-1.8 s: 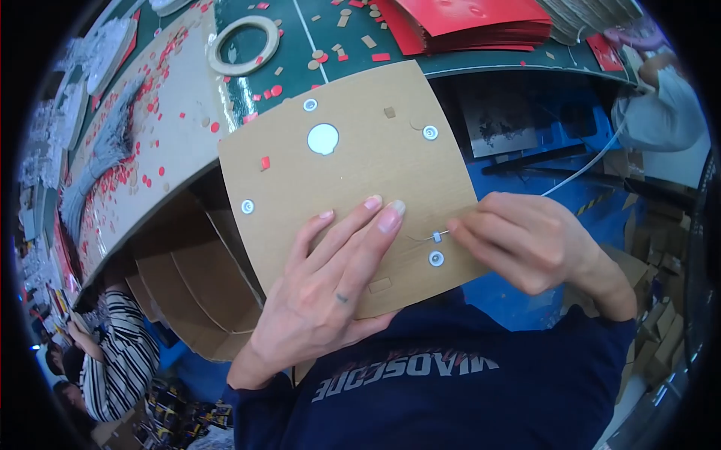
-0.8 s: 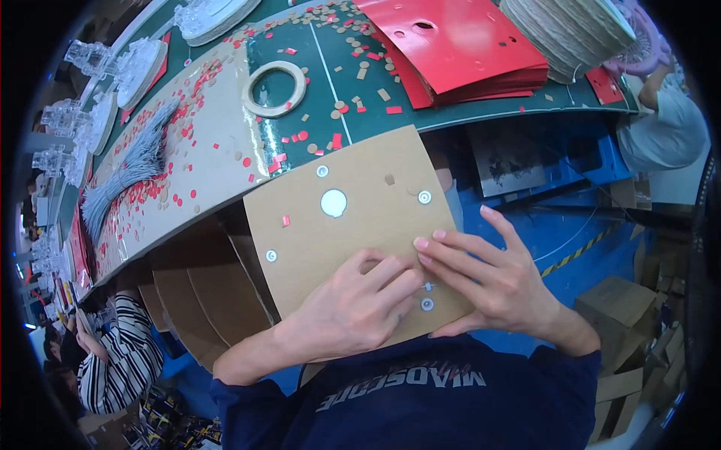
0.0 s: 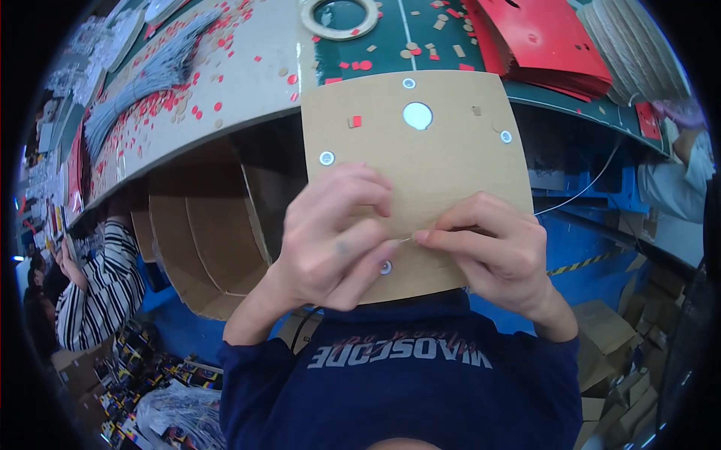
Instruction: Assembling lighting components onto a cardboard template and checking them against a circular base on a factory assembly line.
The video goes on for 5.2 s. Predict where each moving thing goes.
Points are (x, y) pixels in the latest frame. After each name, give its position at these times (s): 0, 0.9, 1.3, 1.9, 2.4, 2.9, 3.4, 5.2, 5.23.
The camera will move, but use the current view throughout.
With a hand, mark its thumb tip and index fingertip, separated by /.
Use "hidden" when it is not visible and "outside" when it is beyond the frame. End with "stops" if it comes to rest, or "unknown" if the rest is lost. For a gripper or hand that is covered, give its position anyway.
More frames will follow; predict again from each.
red and brown cardboard sheet: (415, 180) (406, 183) (418, 181) (422, 181) (422, 180) (429, 179) (424, 180) stops
thin grey wire tie: (552, 208) (520, 198) (520, 201) (528, 200) (516, 213) (529, 206) (512, 214) (508, 229) (507, 229)
clear plastic tower lamp with round white base: (418, 116) (414, 111) (426, 110) (433, 111) (438, 112) (443, 114) (438, 112) (433, 117) (433, 118)
left hand: (392, 259)/(368, 241) (406, 303)/(359, 268) (404, 287)/(384, 260) (406, 273)/(381, 264) (416, 281)/(382, 268) (422, 283)/(387, 263) (421, 291)/(384, 257) (365, 249)/(360, 253) (363, 248)/(359, 253)
right hand: (445, 246)/(425, 235) (450, 244)/(417, 231) (455, 270)/(417, 237) (467, 282)/(425, 240) (458, 280)/(416, 245) (463, 280)/(427, 240) (457, 275)/(417, 242) (428, 302)/(410, 245) (426, 301)/(406, 245)

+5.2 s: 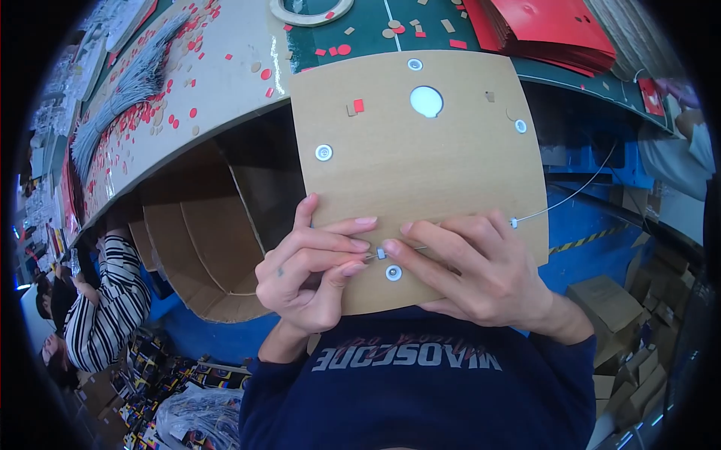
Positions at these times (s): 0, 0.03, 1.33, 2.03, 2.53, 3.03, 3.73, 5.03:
red and brown cardboard sheet: (417, 174) (416, 175) (436, 192) (417, 221) (410, 212) (413, 206) (405, 201) (449, 205)
thin grey wire tie: (514, 223) (513, 222) (475, 266) (536, 275) (526, 264) (523, 266) (519, 261) (510, 272)
clear plastic tower lamp with round white base: (426, 101) (426, 102) (404, 146) hidden hidden hidden hidden hidden
left hand: (359, 252)/(354, 258) (356, 251)/(352, 257) (413, 270)/(419, 199) (423, 265)/(444, 177) (444, 257)/(462, 150) (446, 256)/(469, 167) (443, 249)/(464, 169) (421, 189)/(437, 150)
right hand: (430, 301)/(407, 245) (429, 301)/(403, 245) (619, 214)/(602, 181) (593, 150)/(587, 131) (522, 174)/(503, 150) (522, 196)/(496, 161) (530, 200)/(504, 155) (495, 208)/(491, 176)

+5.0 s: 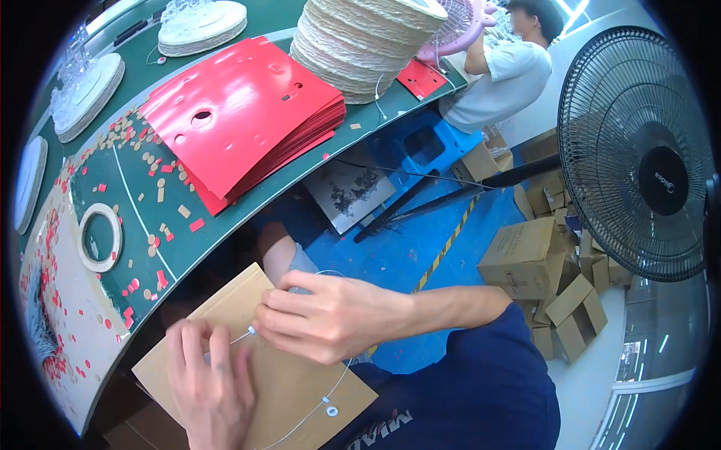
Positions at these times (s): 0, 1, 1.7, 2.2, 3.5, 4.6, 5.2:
red and brown cardboard sheet: (259, 366) (260, 387) (243, 395) (235, 391) (226, 387) (248, 383) (240, 360)
thin grey wire tie: (344, 375) (323, 399) (295, 414) (300, 408) (289, 402) (316, 398) (324, 372)
clear plastic tower lamp with round white base: hidden hidden (235, 353) (228, 351) hidden (237, 341) (223, 329)
left hand: (239, 362)/(221, 338) (202, 375)/(189, 380) (207, 392)/(169, 336) (203, 389)/(163, 330) (200, 390)/(154, 322) (199, 375)/(195, 376) (169, 370)/(174, 372)
right hand: (297, 339)/(273, 323) (258, 355)/(224, 357) (251, 367)/(213, 374) (281, 369)/(224, 370) (271, 361)/(217, 357) (273, 336)/(234, 323) (325, 335)/(316, 302)

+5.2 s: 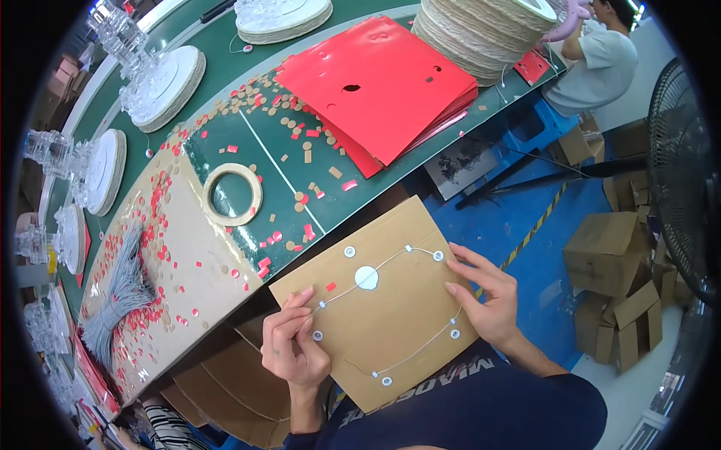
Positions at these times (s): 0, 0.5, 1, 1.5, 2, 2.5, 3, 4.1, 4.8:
red and brown cardboard sheet: (377, 306) (380, 295) (370, 299) (369, 323) (392, 340) (399, 330) (390, 323) (387, 329) (390, 334)
thin grey wire tie: (451, 321) (451, 315) (442, 321) (436, 349) (441, 367) (451, 360) (426, 368) (430, 371) (431, 374)
clear plastic tower lamp with round white base: (366, 278) (364, 271) (356, 271) (393, 297) (431, 321) (447, 313) (433, 306) (438, 311) (438, 315)
left hand: (303, 315)/(309, 316) (293, 311)/(299, 307) (286, 309)/(294, 308) (302, 319)/(295, 318) (360, 332)/(345, 317) (379, 323)/(371, 314) (348, 296)/(349, 292) (359, 294)/(360, 293) (354, 301)/(351, 299)
right hand: (450, 289)/(450, 260) (444, 298)/(444, 271) (443, 308)/(432, 273) (365, 310)/(316, 282) (415, 274)/(395, 251) (405, 258)/(401, 255) (385, 263)/(378, 259) (382, 275)/(372, 277) (380, 286)/(372, 286)

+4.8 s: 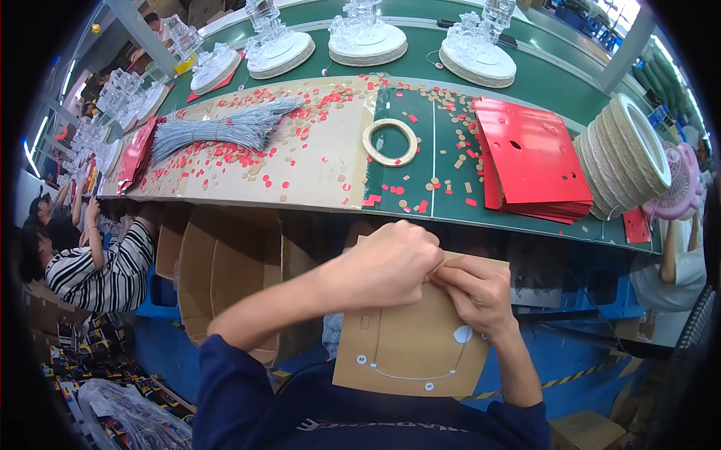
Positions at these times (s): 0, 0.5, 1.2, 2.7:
thin grey wire tie: (415, 379) (417, 381) (419, 377) (425, 368)
left hand: (416, 273)/(416, 269) (413, 278)/(408, 272) (416, 291)/(414, 278) (401, 288)/(422, 265)
right hand: (441, 279)/(439, 273) (440, 278)/(439, 271) (434, 269)/(432, 261) (440, 273)/(445, 253)

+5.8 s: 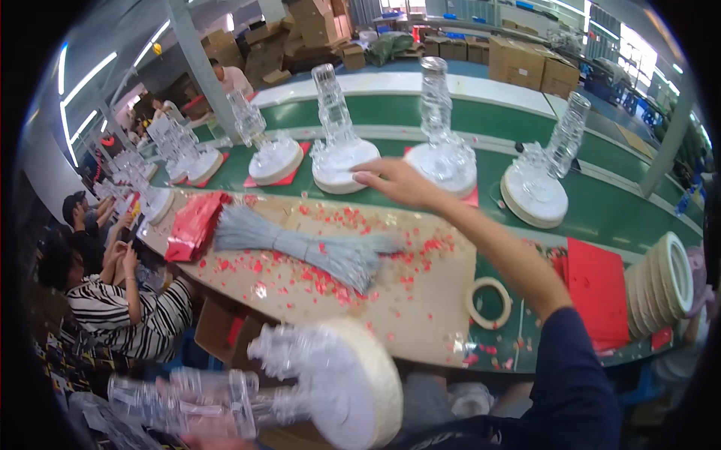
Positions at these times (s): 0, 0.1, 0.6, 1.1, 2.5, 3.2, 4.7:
clear plastic tower lamp with round white base: (299, 388) (361, 362) (564, 446) (508, 421) (485, 392) (488, 404) (496, 416)
red and brown cardboard sheet: (597, 292) (597, 292) (597, 292) (597, 292) (597, 292) (597, 292) (652, 331)
left hand: (182, 421)/(171, 394) (197, 397)/(202, 357) (489, 423)/(505, 420) (474, 412)/(504, 415) outside outside (455, 431)/(440, 439)
right hand: (363, 185)/(352, 171) (422, 293)/(401, 254) outside/(582, 439) (562, 435)/(577, 411) outside outside/(485, 446) unknown

